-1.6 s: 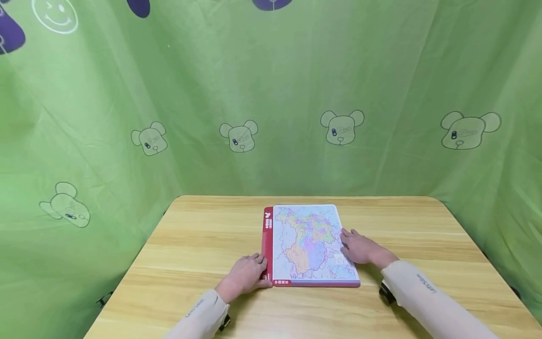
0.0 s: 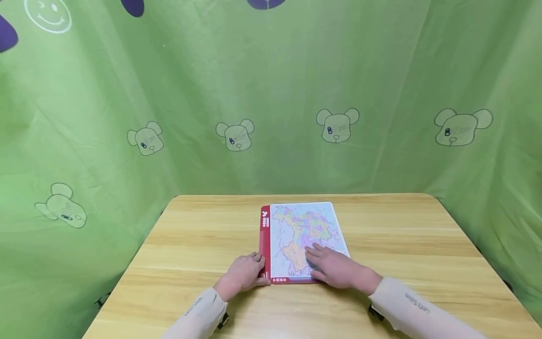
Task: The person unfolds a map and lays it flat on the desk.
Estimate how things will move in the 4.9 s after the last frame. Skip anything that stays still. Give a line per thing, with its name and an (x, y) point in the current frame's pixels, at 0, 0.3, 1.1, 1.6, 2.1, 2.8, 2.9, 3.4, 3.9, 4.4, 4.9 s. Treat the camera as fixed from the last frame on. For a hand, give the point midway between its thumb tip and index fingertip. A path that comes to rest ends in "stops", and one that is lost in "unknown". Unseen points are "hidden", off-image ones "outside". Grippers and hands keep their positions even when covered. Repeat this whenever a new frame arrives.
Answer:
right hand: (320, 261) (311, 267) (296, 271) (296, 270) (296, 267) (296, 265) (296, 265) (299, 262) (307, 252) (318, 239) (338, 222)

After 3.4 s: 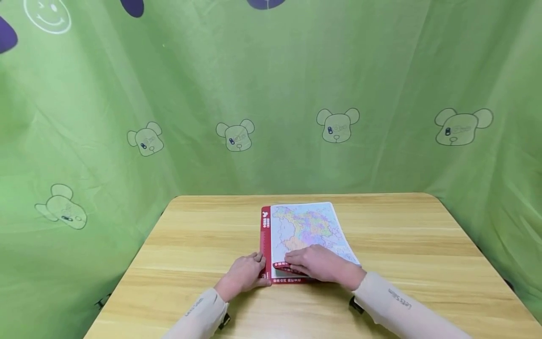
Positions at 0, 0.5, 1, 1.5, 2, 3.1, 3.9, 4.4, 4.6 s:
folding map with red border: (307, 239) (308, 238) (308, 235) (305, 233) (305, 233) (304, 230) (309, 229) (311, 227) (315, 228)
left hand: (282, 268) (282, 269) (280, 265) (277, 264) (273, 263) (265, 262) (256, 262) (250, 260) (251, 260)
right hand: (300, 262) (308, 252) (319, 239) (339, 222) (356, 217) (376, 213) (385, 218) (386, 222) (392, 225)

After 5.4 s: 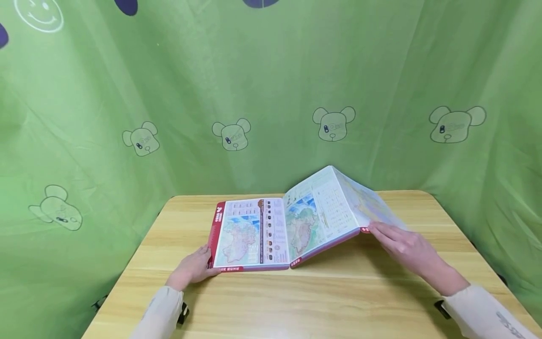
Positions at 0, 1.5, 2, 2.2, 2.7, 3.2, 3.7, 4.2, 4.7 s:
folding map with red border: (312, 221) (326, 228) stops
right hand: (385, 234) (399, 252) (397, 256) (394, 257) (394, 261) stops

